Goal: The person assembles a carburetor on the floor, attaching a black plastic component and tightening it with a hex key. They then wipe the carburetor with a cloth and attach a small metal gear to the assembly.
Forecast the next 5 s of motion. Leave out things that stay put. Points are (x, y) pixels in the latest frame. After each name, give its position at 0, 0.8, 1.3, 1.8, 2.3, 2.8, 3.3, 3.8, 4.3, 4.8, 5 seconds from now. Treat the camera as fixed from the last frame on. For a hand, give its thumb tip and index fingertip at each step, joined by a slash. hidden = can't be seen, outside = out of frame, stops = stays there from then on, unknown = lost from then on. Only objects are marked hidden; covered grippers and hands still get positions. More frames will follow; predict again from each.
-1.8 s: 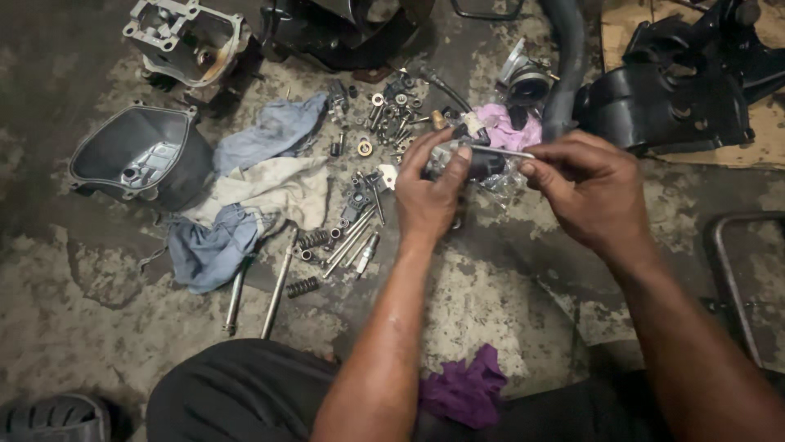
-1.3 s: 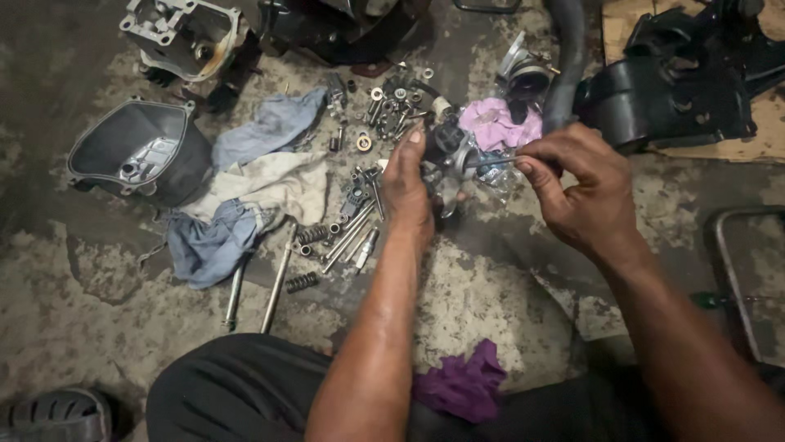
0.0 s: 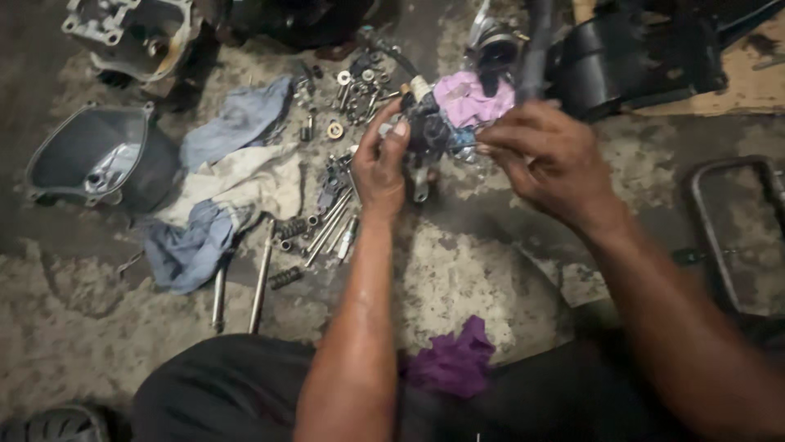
metal carburetor with black fitting and hose: (417, 135) (434, 132) (431, 130) (433, 132) (432, 130) (432, 133) (432, 134) (432, 130) (431, 130) (438, 139) (432, 136)
silver hex key: (466, 146) (476, 139) (472, 135) (478, 133) (477, 131) (480, 139) (489, 143) (476, 138) (485, 138) (479, 159) (489, 156)
left hand: (400, 127)/(399, 104) (407, 122)/(416, 96) (403, 126)/(405, 102) (413, 127)/(413, 108) (413, 125)/(411, 109) (413, 121)/(413, 107) (425, 125)/(417, 106) (419, 119)/(414, 105) (439, 124)/(413, 98) (445, 127)/(431, 110) (446, 130)/(423, 103)
right hand: (482, 150)/(481, 135) (502, 121)/(484, 120) (495, 130)/(482, 122) (494, 131)/(489, 129) (495, 125)/(495, 115) (490, 159)/(476, 128) (513, 115)/(495, 119) (495, 133)/(493, 120) (507, 125)/(488, 131) (504, 137)/(489, 131) (507, 131)/(484, 132)

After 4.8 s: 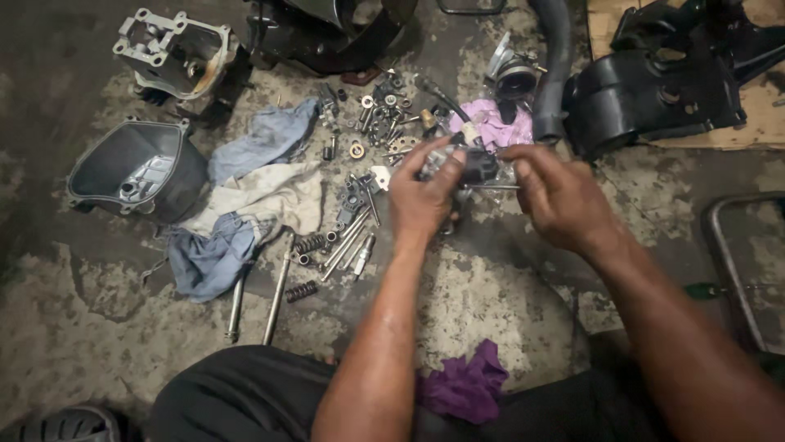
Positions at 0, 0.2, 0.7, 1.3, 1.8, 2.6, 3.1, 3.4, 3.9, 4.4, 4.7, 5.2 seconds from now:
silver hex key: (494, 187) (504, 184) (482, 170) (488, 172) (493, 174) (497, 163) (510, 171) (504, 164) (487, 172) hidden hidden hidden
left hand: (462, 155)/(449, 138) (463, 159)/(441, 132) (442, 147)/(435, 132) (505, 185)/(493, 142) (468, 149)/(444, 131) (453, 150)/(436, 136) (472, 154)/(451, 139) (464, 150)/(443, 133) (415, 141)/(432, 131) (443, 144)/(447, 138) (448, 142)/(451, 137) (449, 152)/(411, 140)
right hand: (519, 166)/(505, 160) (522, 161)/(499, 160) (506, 166)/(499, 154) (509, 196)/(505, 201) (527, 163)/(506, 173) (529, 156)/(521, 113) (536, 151)/(519, 126) (533, 149)/(512, 147) (499, 170)/(496, 166) (494, 176)/(499, 167) (495, 176)/(497, 166) (489, 175)/(486, 171)

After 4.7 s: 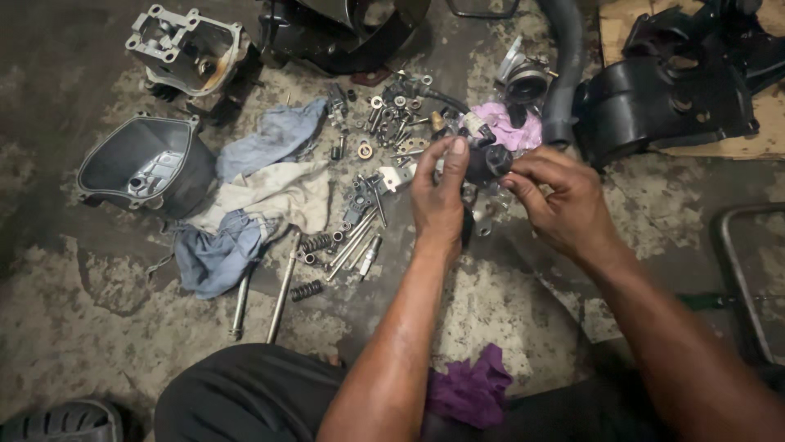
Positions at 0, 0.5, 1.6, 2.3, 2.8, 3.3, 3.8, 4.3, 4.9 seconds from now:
metal carburetor with black fitting and hose: (475, 165) (457, 166) (449, 160) (495, 186) (461, 159) (462, 161) (466, 158) (470, 165) (191, 176)
silver hex key: hidden hidden (517, 165) (570, 183) (520, 175) (521, 162) (523, 158) (524, 170) (477, 235)
left hand: (458, 147)/(460, 141) (459, 156)/(420, 144) (460, 158)/(402, 130) (477, 157)/(510, 158) (445, 156)/(433, 115) (443, 159)/(435, 118) (451, 159)/(433, 124) (474, 171)/(439, 136) (147, 193)/(166, 147)
right hand: (504, 181)/(506, 172) (499, 180)/(495, 176) (535, 164)/(511, 165) (532, 197)/(533, 183) (544, 181)/(526, 166) (540, 167)/(529, 157) (536, 164)/(527, 151) (533, 168)/(526, 179) (485, 227)/(485, 213)

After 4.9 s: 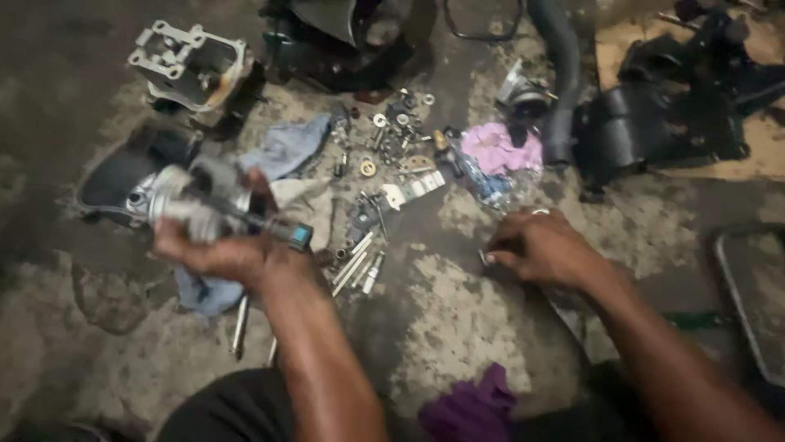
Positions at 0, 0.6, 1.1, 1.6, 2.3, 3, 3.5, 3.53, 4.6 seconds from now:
metal carburetor with black fitting and hose: (202, 203) (240, 184) (248, 177) (237, 171) (245, 181) (221, 190) (196, 202) (188, 203) (155, 198)
silver hex key: (485, 258) (477, 297) stops
pink cloth in clear plastic bag: (500, 153) (480, 142) (443, 108) stops
brass sensor with black wire: (442, 140) (442, 140) (435, 130) (465, 106) (411, 107) stops
black plastic fan shroud: (348, 39) (348, 39) (348, 39) (348, 39) outside (259, 10) stops
light blue cloth: (288, 146) (288, 146) (288, 146) (288, 146) (288, 146) (229, 139) (217, 92) stops
silver metal bracket: (413, 188) (413, 188) (413, 188) (413, 188) (413, 188) (413, 188) (413, 188) (413, 188) (395, 186)
left hand: (159, 221)/(177, 173) (195, 205)/(206, 167) (203, 196)/(209, 166) (189, 188)/(194, 159) (158, 181)/(170, 155) (165, 191)/(176, 169) (140, 221)/(155, 199) (132, 224)/(150, 192) (94, 220)/(112, 193)
right hand: (491, 249)/(491, 236) (512, 191)/(500, 168) (435, 145)/(445, 125) (468, 116)/(476, 107) (382, 14)/outside (271, 165)/(248, 156) (393, 118)/(390, 103) (398, 117)/(393, 105) (408, 205)/(386, 179)

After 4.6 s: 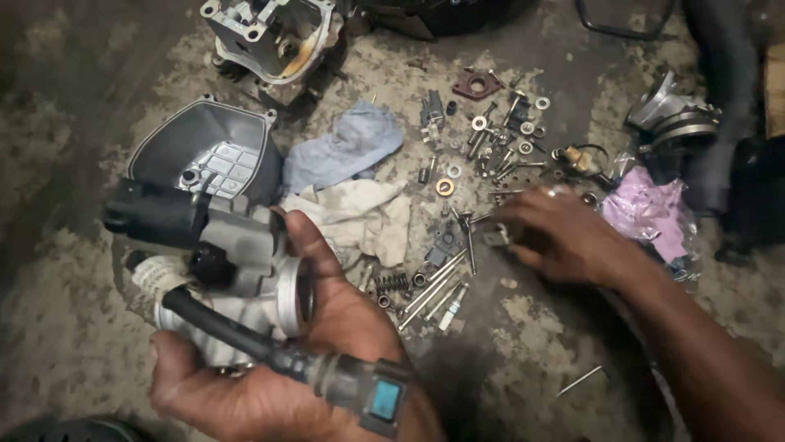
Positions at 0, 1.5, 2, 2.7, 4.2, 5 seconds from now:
metal carburetor with black fitting and hose: (227, 276) (327, 222) (371, 222) (367, 219) (558, 350) (558, 350)
silver metal bracket: (500, 235) (537, 241) stops
left hand: (141, 331)/(167, 259) (280, 244)/(292, 206) (321, 235)/(333, 203) (321, 238)/(333, 208) (589, 255)/(587, 240) (586, 251)/(581, 239)
right hand: (509, 257)/(484, 219) (570, 142)/(564, 116) (547, 116)/(549, 100) (487, 148)/(496, 132) (588, 259)/(586, 239) (578, 252)/(580, 236)

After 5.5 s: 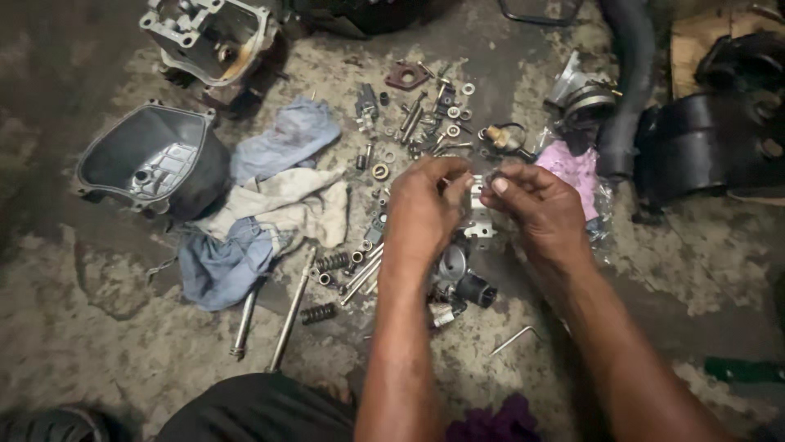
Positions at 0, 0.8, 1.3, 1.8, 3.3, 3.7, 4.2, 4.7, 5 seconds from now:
metal carburetor with black fitting and hose: (456, 276) (456, 276) (457, 265) (462, 181) (540, 289) (551, 309) (495, 222) (550, 219) (558, 216)
small metal screw: (493, 178) (503, 201) hidden hidden (590, 199) (574, 225) (623, 201) hidden hidden
left hand: (463, 178)/(459, 160) (448, 187)/(431, 183) (457, 276)/(435, 211) (431, 183)/(428, 130) (536, 211)/(562, 218) (566, 234)/(572, 247) (453, 182)/(470, 179) (484, 192)/(496, 188) (497, 184)/(514, 184)
right hand: (501, 184)/(502, 175) (505, 205)/(507, 194) (549, 271)/(545, 261) (525, 259)/(518, 257) (607, 214)/(608, 202) (592, 242)/(585, 230) (642, 218)/(645, 202) (601, 195)/(585, 186) (607, 197)/(590, 192)

